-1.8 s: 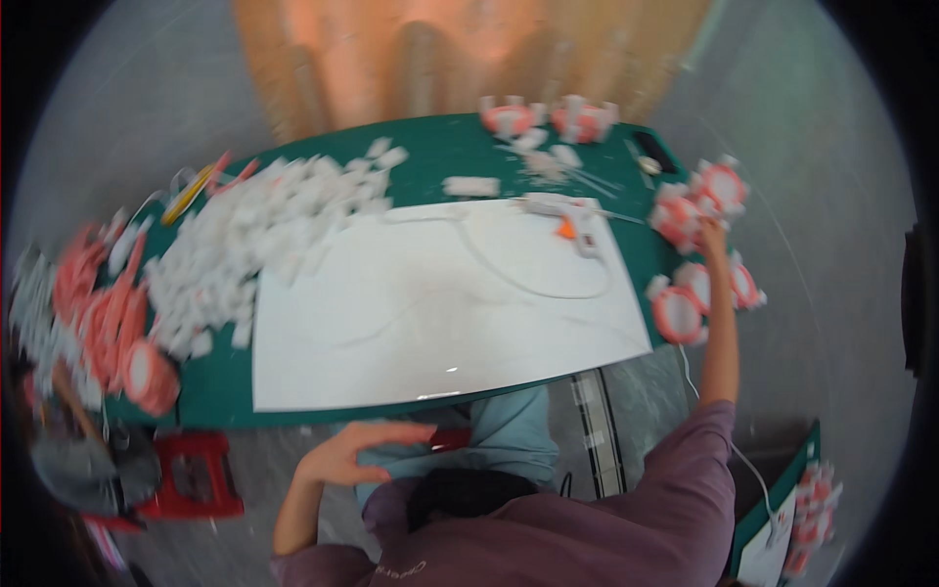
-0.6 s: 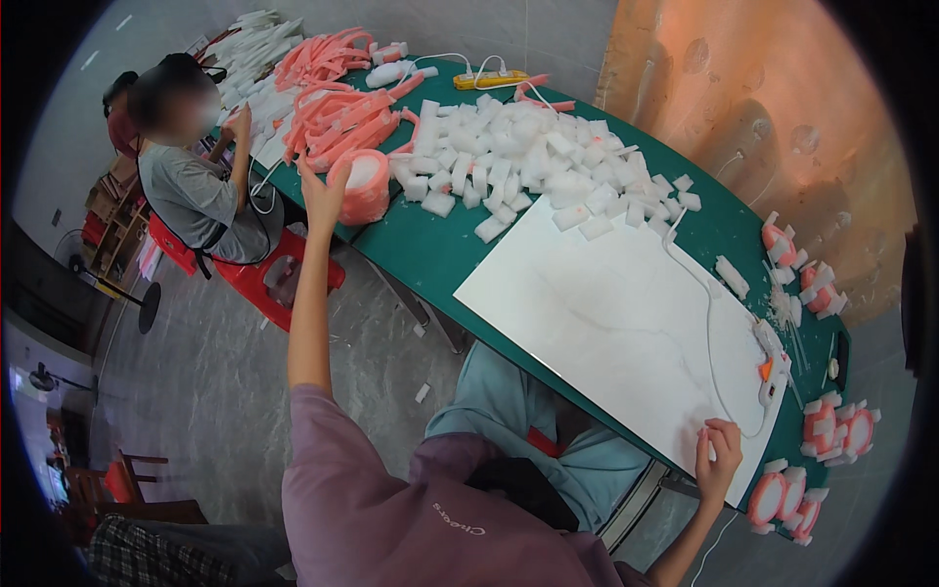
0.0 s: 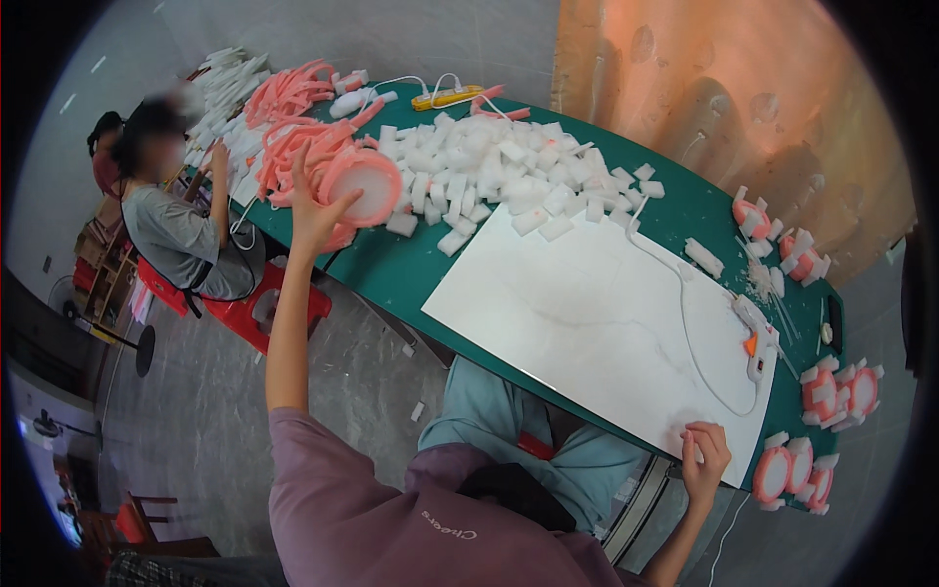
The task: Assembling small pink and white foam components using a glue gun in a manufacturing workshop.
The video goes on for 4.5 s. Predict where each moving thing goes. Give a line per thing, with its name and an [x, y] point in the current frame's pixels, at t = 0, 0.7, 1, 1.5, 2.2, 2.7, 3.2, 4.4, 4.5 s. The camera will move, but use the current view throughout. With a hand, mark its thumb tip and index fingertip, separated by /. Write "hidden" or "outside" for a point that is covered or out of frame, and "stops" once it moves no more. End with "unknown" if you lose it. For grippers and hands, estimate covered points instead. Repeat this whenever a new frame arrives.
pink foam ring with white center: [361, 189] [636, 321] [645, 292] [625, 268] [630, 272] [635, 308] stops
white glue gun with orange trigger: [759, 332] [759, 332] [759, 332] [760, 332] [765, 301] [745, 280] [755, 274] stops
left hand: [362, 195]/[314, 138] [627, 299]/[615, 251] [630, 321]/[628, 241] [627, 302]/[627, 230] [627, 307]/[642, 237] [649, 462]/[685, 427] outside outside outside
right hand: [686, 434]/[688, 434] [662, 344]/[677, 292] [632, 335]/[667, 299] [739, 345]/[758, 352] [739, 315]/[762, 318] [723, 285]/[742, 295] [734, 286]/[744, 297] stops

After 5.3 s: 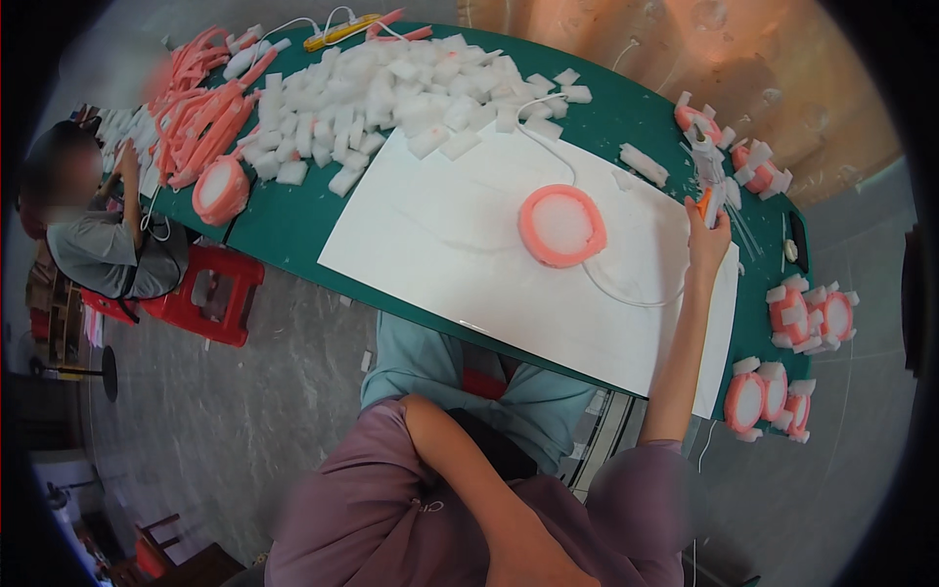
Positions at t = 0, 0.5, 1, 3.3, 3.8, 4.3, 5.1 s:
right hand: [686, 197]/[699, 209] [694, 196]/[708, 209] [699, 197]/[711, 211] [688, 185]/[709, 185] [704, 196]/[711, 196] [682, 177]/[688, 178] [666, 192]/[690, 195]

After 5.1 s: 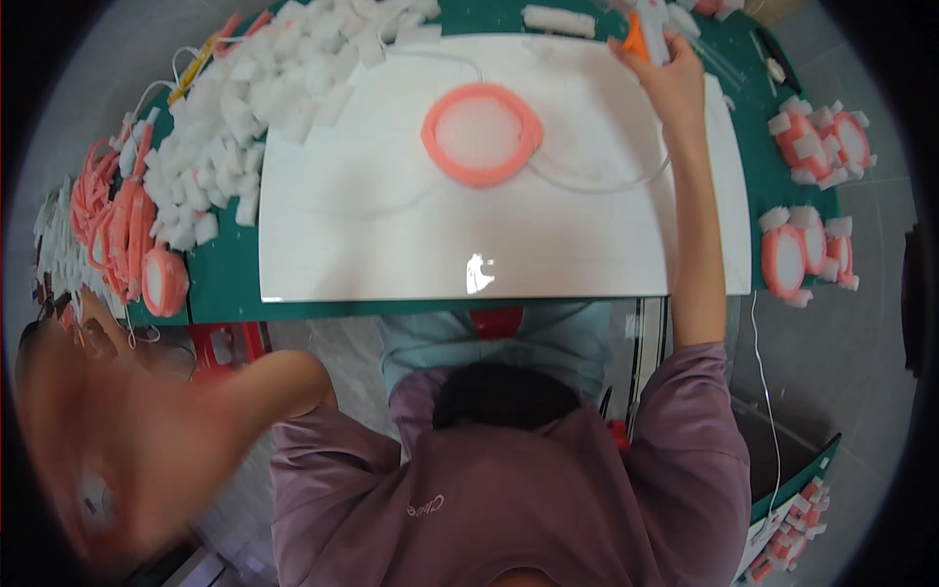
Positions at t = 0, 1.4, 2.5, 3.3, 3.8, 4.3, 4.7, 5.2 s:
pink foam ring with white center: [481, 134] [477, 106] [477, 105] [465, 71] [474, 74] [479, 84] [483, 92] [475, 94]
white glue gun with orange trigger: [648, 25] [604, 44] [615, 48] [680, 91] stops
small white foam block: [298, 120] [298, 120] [298, 120] [298, 120] [298, 120] [298, 120] [357, 80] [483, 23]
right hand: [615, 51]/[647, 46] [596, 95]/[633, 42] [613, 88]/[657, 42] unknown

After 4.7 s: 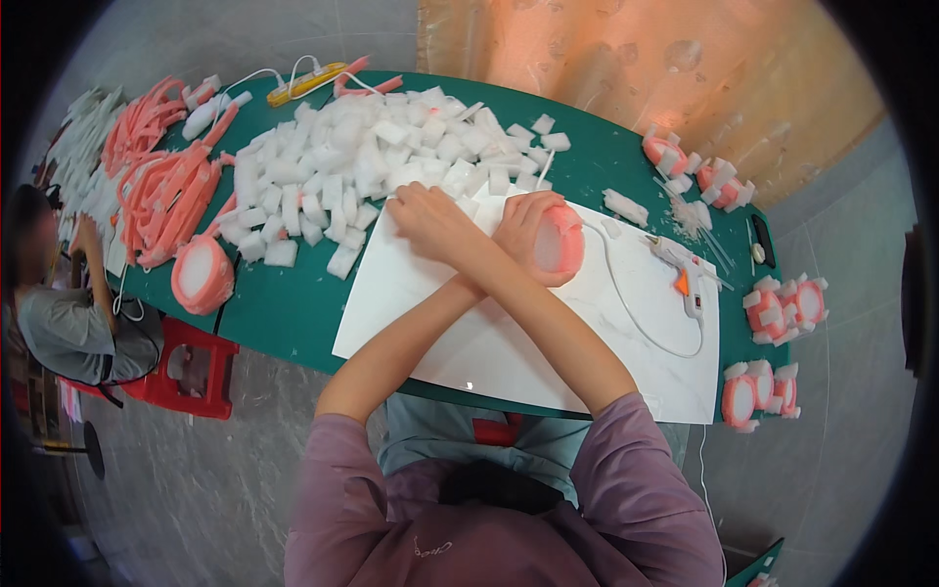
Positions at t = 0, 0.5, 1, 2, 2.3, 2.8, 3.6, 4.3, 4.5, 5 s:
pink foam ring with white center: [555, 244] [552, 244] [550, 244] [545, 247] [546, 249] [544, 248] [536, 250] [535, 246] [525, 247] [522, 245]
small white foam block: [488, 208] [604, 208] [584, 220] [563, 222] [565, 224] [562, 222] [562, 213] [566, 214] [557, 213] [556, 209]
left hand: [559, 274]/[553, 199] [562, 282]/[559, 209] [560, 281]/[556, 207] [555, 280]/[567, 215] [555, 280]/[562, 217] [554, 281]/[561, 216] [549, 270]/[558, 220] [542, 263]/[552, 215] [546, 264]/[557, 217] [536, 261]/[545, 212]
right hand: [394, 231]/[389, 216] [604, 226]/[600, 188] [584, 238]/[582, 213] [578, 225]/[573, 221] [577, 225]/[572, 218] [572, 226]/[566, 218] [560, 226]/[543, 207] [637, 397]/[642, 412] [679, 479]/[692, 488] [689, 473]/[726, 543]

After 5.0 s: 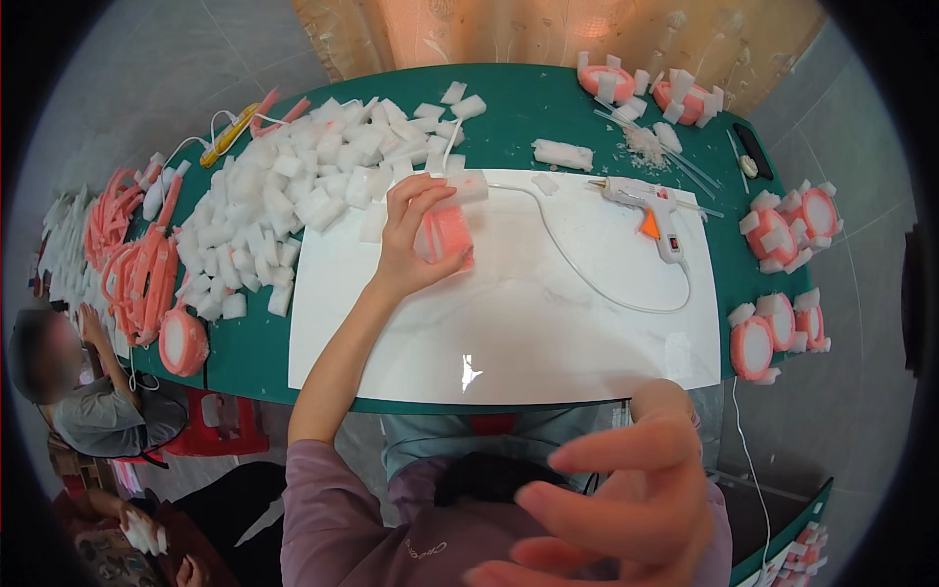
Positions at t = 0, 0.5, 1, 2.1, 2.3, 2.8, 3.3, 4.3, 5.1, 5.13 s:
left hand: [468, 247]/[456, 193] [471, 244]/[458, 191] [467, 243]/[457, 189] [464, 242]/[454, 184] [464, 242]/[453, 184] [454, 232]/[445, 188] [451, 229]/[444, 191] [450, 226]/[441, 189] stops
right hand: [521, 559]/outside [586, 554]/outside [563, 549]/outside [521, 191]/[485, 168] [490, 192]/[457, 171] [485, 198]/[458, 175] [485, 203]/[469, 166] [565, 130]/[559, 133] [619, 146]/[616, 136] [619, 150]/[616, 138]

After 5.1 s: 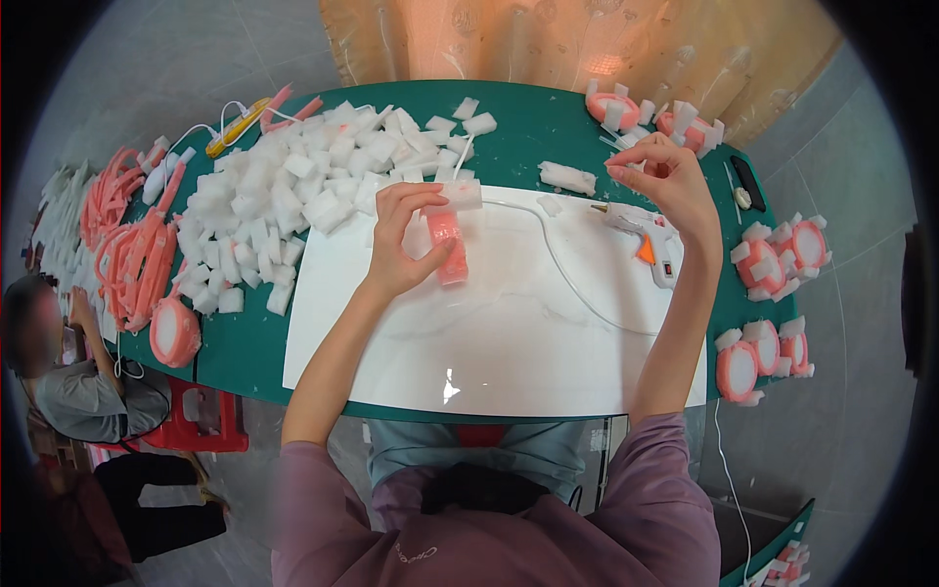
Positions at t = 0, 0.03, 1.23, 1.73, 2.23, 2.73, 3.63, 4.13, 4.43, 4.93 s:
pink foam ring with white center: [448, 245] [447, 245] [450, 240] [447, 238] [457, 230] [469, 218] [445, 212] [467, 215] stops
small white foam block: [461, 194] [461, 194] [456, 196] [450, 191] [478, 181] [501, 175] [466, 258] stops
left hand: [448, 240]/[441, 204] [448, 240]/[441, 204] [450, 235]/[440, 189] [456, 240]/[421, 165] [442, 205]/[434, 206] [465, 264]/[462, 209] [442, 218]/[424, 180] [463, 244]/[459, 177] [460, 241]/[454, 180] [459, 244]/[445, 177]
right hand: [617, 170]/[614, 160] [616, 174]/[614, 163] [478, 212]/[451, 191] [485, 207]/[447, 194] [499, 197]/[472, 177] [511, 195]/[499, 163] [474, 269]/[495, 266] [534, 247]/[556, 245] [636, 195]/[651, 209] [623, 251]/[658, 251]

